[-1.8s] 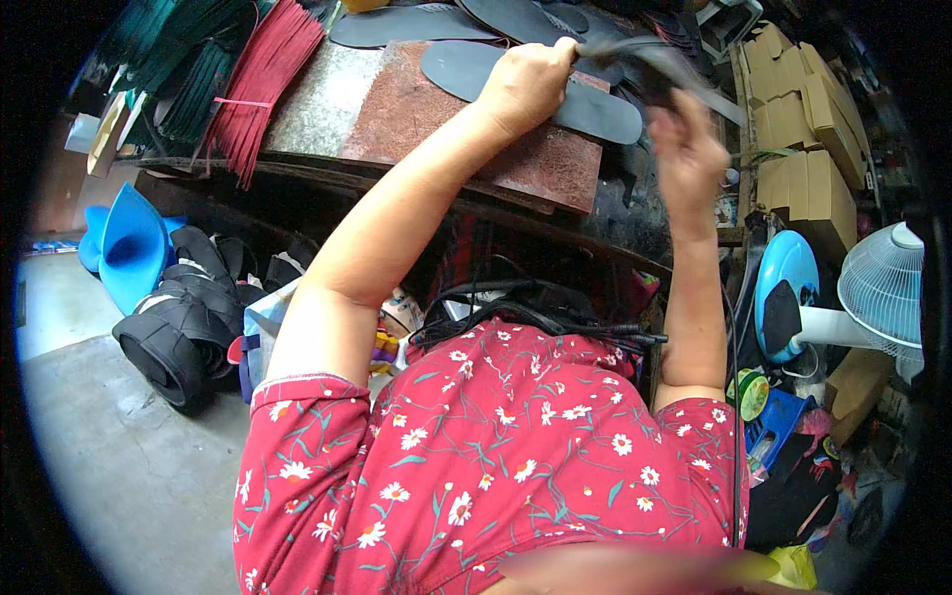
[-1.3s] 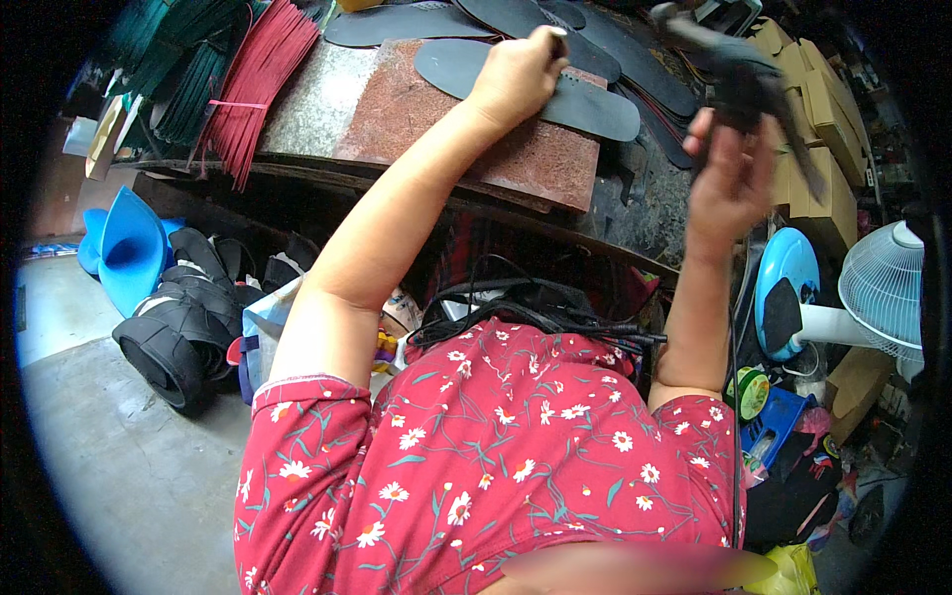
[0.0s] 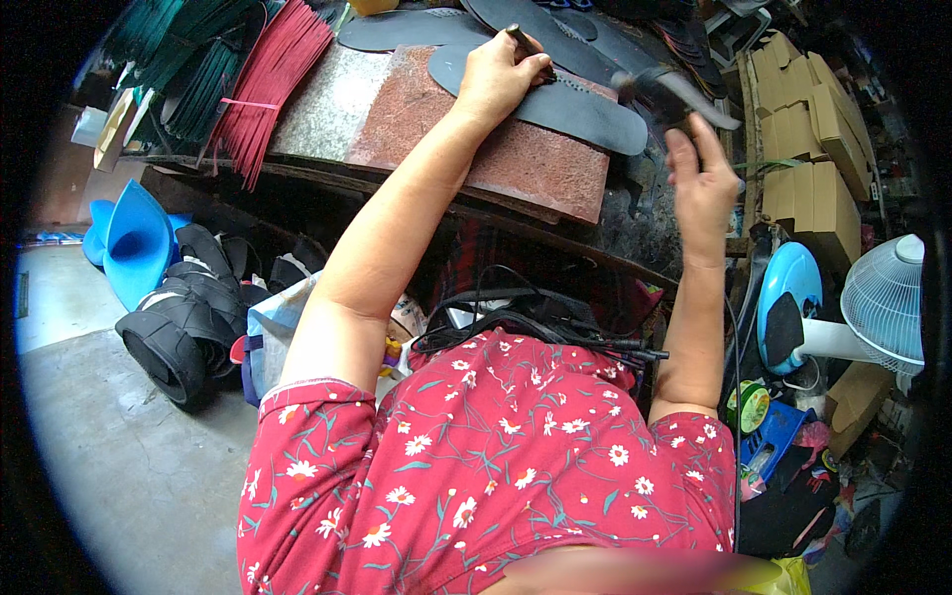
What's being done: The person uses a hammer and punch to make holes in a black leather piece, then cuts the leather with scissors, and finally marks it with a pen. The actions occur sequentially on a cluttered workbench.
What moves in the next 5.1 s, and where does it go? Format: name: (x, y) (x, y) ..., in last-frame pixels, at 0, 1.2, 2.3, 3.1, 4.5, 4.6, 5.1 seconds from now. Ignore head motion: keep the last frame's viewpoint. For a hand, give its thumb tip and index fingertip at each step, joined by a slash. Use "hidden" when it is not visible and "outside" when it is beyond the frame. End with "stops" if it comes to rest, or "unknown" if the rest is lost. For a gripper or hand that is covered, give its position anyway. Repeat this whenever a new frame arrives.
hammer: (674, 107) (697, 104) (719, 100) (648, 129) (637, 191) stops
metal hole punch: (525, 46) (543, 49) (570, 59) (516, 40) (471, 39) (476, 37) (499, 39)
black leather insole: (541, 101) (541, 101) (541, 101) (541, 101) (555, 62) (567, 35) (546, 7)
left hand: (544, 56)/(536, 51) (561, 61)/(554, 56) (570, 71)/(561, 57) (543, 45)/(539, 45) (490, 37)/(478, 32) (503, 35)/(493, 29) (530, 48)/(518, 44)
right hand: (670, 133)/(681, 119) (691, 129)/(702, 113) (692, 128)/(703, 102) (645, 145)/(656, 134) (642, 114)/(635, 92) (663, 89)/(660, 69) (645, 62)/(626, 40)

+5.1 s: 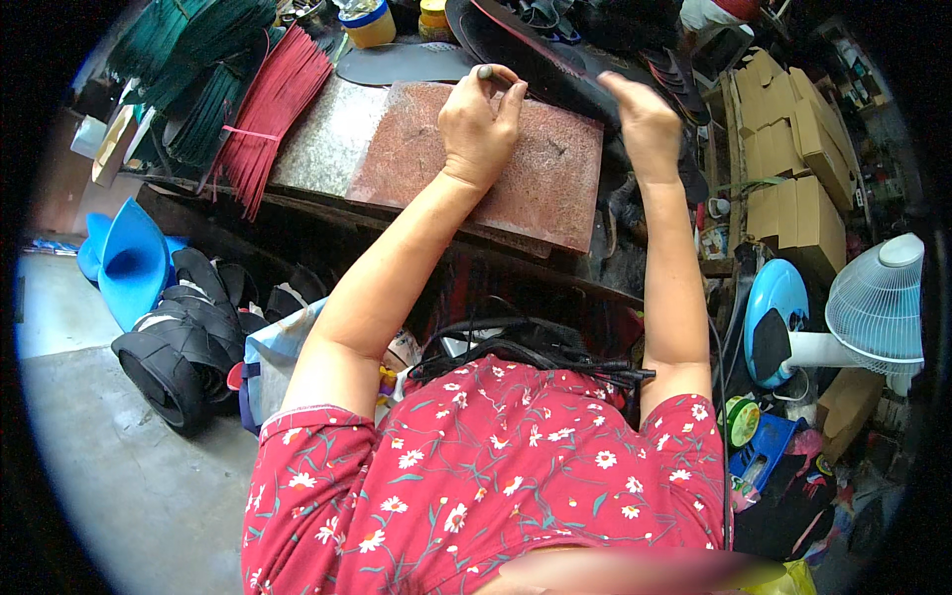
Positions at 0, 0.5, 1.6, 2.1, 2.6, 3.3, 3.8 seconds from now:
hammer: (623, 217) (623, 217) (623, 217) hidden hidden (672, 166) (633, 156)
metal hole punch: (492, 77) (490, 77) (385, 59) (461, 91) (461, 94) (492, 90) (496, 89)
black leather insole: (538, 48) (517, 50) (501, 70) stops
black leather insole: hidden (636, 108) (621, 88) (527, 142) (526, 160) (525, 168) (525, 168)
left hand: (521, 86)/(510, 83) (521, 85)/(510, 81) (412, 41)/(414, 44) (478, 85)/(478, 85) (479, 93)/(474, 89) (514, 99)/(506, 94) (517, 94)/(510, 89)
right hand: (630, 96)/(612, 75) (573, 89)/(585, 84) (644, 154)/(665, 123) (577, 178)/(572, 131) (577, 196)/(582, 151) (676, 196)/(687, 172) (635, 172)/(647, 140)

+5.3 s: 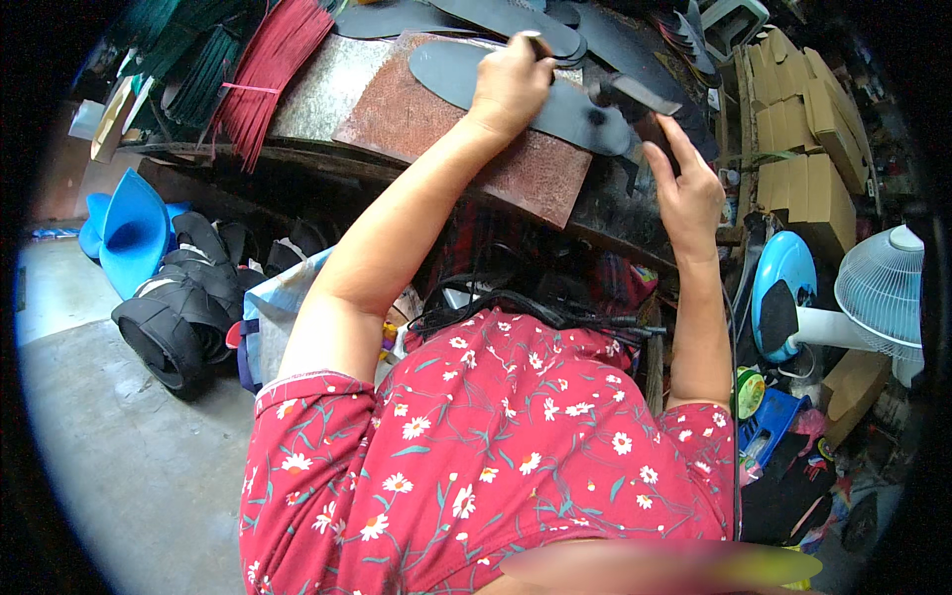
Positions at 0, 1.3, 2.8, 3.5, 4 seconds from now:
hammer: (643, 118) (630, 119) (673, 48) (648, 62) (676, 62)
metal hole punch: (538, 46) (476, 19) (521, 40) (535, 43) (498, 38)
left hand: (552, 60)/(546, 52) (503, 20)/(497, 14) (535, 53)/(522, 42) (541, 57)/(528, 44) (518, 42)/(513, 41)
right hand: (650, 143)/(662, 117) (639, 147)/(649, 115) (652, 92)/(670, 55) (641, 97)/(655, 61) (666, 102)/(684, 68)

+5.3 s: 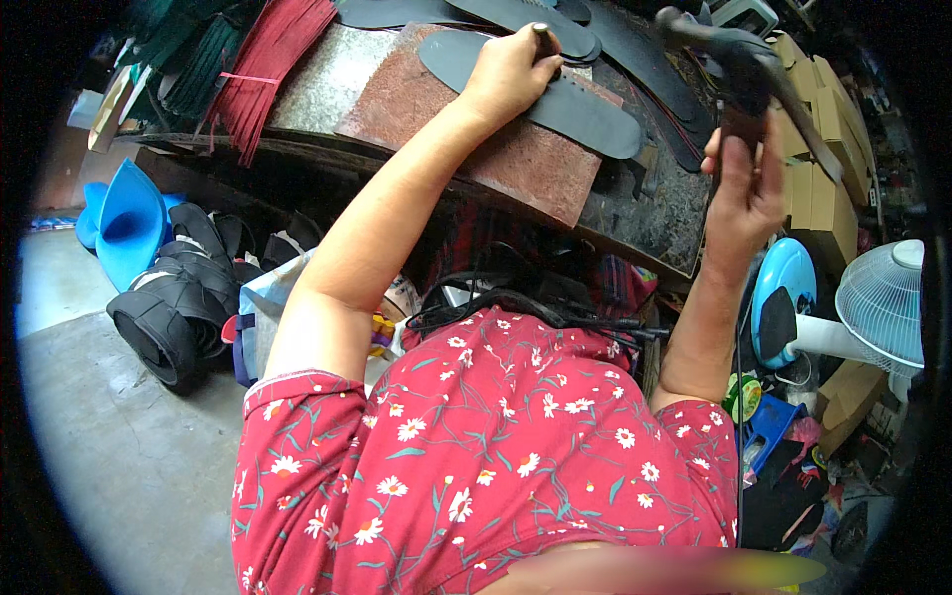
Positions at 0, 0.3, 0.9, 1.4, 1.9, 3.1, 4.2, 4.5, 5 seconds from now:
hammer: (745, 97) (661, 112) (658, 120) (692, 113) (641, 114) (647, 106) (664, 97) (640, 109) (755, 96)
metal hole punch: (543, 42) (539, 40) (556, 45) (599, 67) (510, 33) (529, 36) (589, 62) (504, 21) (546, 37)
left hand: (561, 59)/(552, 45) (551, 48)/(542, 40) (572, 61)/(565, 52) (592, 81)/(589, 68) (530, 43)/(524, 39) (551, 48)/(545, 41) (583, 75)/(580, 60) (531, 28)/(525, 25) (553, 54)/(546, 40)
right hand: (710, 135)/(734, 101) (661, 140)/(675, 116) (661, 148)/(676, 125) (701, 154)/(726, 123) (648, 139)/(662, 115) (653, 133)/(666, 111) (672, 132)/(693, 103) (646, 137)/(661, 114) (703, 123)/(725, 90)

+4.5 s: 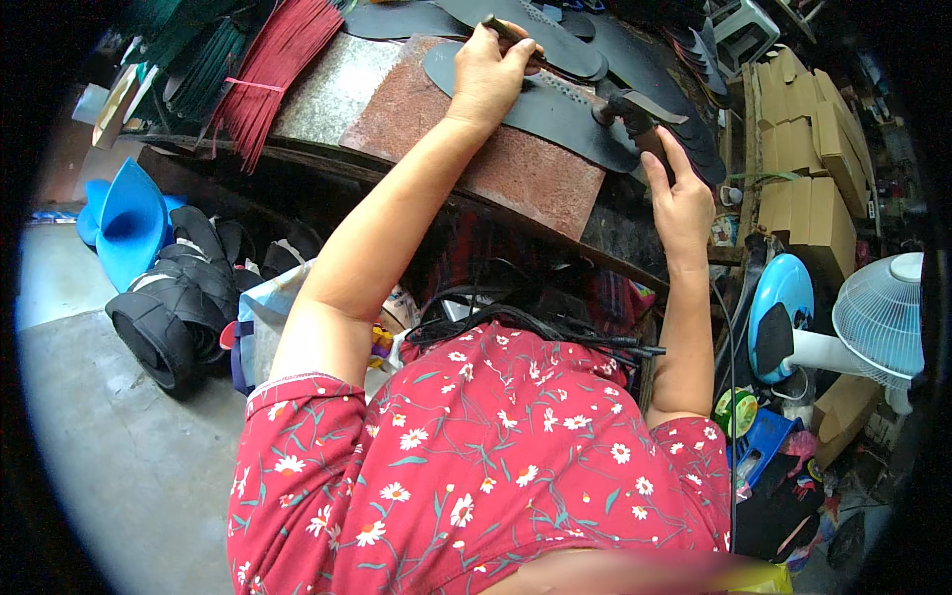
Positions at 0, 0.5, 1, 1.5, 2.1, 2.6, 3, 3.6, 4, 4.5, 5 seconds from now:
hammer: (641, 126) (756, 115) (707, 108) (673, 119) (650, 126) (741, 107) (654, 127) (651, 128) (717, 108) (674, 174) (647, 174)
metal hole punch: (509, 36) (550, 53) (537, 51) (539, 54) (508, 34) (541, 54) (531, 51) (515, 45) (538, 54) (513, 39) (457, 28)
black leather insole: (535, 109) (535, 109) (535, 109) (535, 109) (535, 109) (535, 109) (535, 109) (535, 109) (535, 109) (535, 109) (528, 52)
left hand: (535, 44)/(530, 40) (557, 70)/(550, 56) (555, 67)/(544, 57) (561, 68)/(553, 61) (538, 46)/(532, 44) (556, 73)/(548, 59) (548, 62)/(541, 58) (545, 54)/(535, 52) (555, 69)/(544, 57) (534, 45)/(529, 40) (485, 21)/(472, 14)
right hand: (647, 155)/(662, 132) (704, 143)/(727, 109) (692, 153)/(707, 125) (675, 151)/(689, 128) (652, 155)/(668, 133) (702, 142)/(716, 112) (661, 150)/(674, 131) (654, 155)/(665, 137) (704, 150)/(718, 119) (674, 207)/(689, 178) (649, 124)/(635, 94)

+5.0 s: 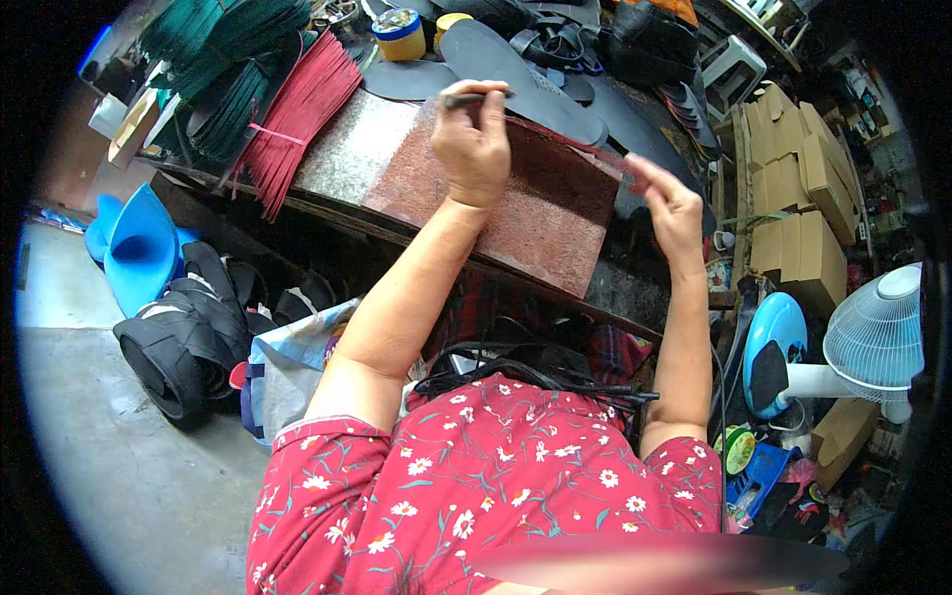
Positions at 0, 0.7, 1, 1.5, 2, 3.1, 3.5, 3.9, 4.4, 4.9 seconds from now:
metal hole punch: (472, 98) (508, 102) (505, 106) (503, 104) hidden hidden hidden hidden hidden hidden
black leather insole: (538, 131) (498, 104) (490, 109) (444, 101) stops
bunch of black straps: (562, 46) (562, 46) (562, 46) (562, 46) (562, 46) (548, 1) (549, 161) (545, 165) (541, 156) (538, 167)
blue-handled scissors: hidden hidden hidden hidden hidden (579, 55) (579, 55) (579, 55) (575, 53) (656, 97)
left hand: (497, 92)/(486, 85) (527, 110)/(517, 106) (521, 115)/(513, 110) (519, 114)/(513, 109) (590, 147)/(597, 140) outside (556, 169)/(553, 122) (553, 177)/(556, 126) (534, 155)/(542, 114) (504, 116)/(505, 83)
right hand: (643, 186)/(631, 158) (581, 144)/(574, 124) (561, 144)/(569, 124) (642, 162)/(653, 143) (612, 220)/(616, 192) (621, 251)/(631, 224) (644, 185)/(646, 163) (582, 74)/(586, 57) (578, 65)/(600, 60) (655, 112)/(647, 108)

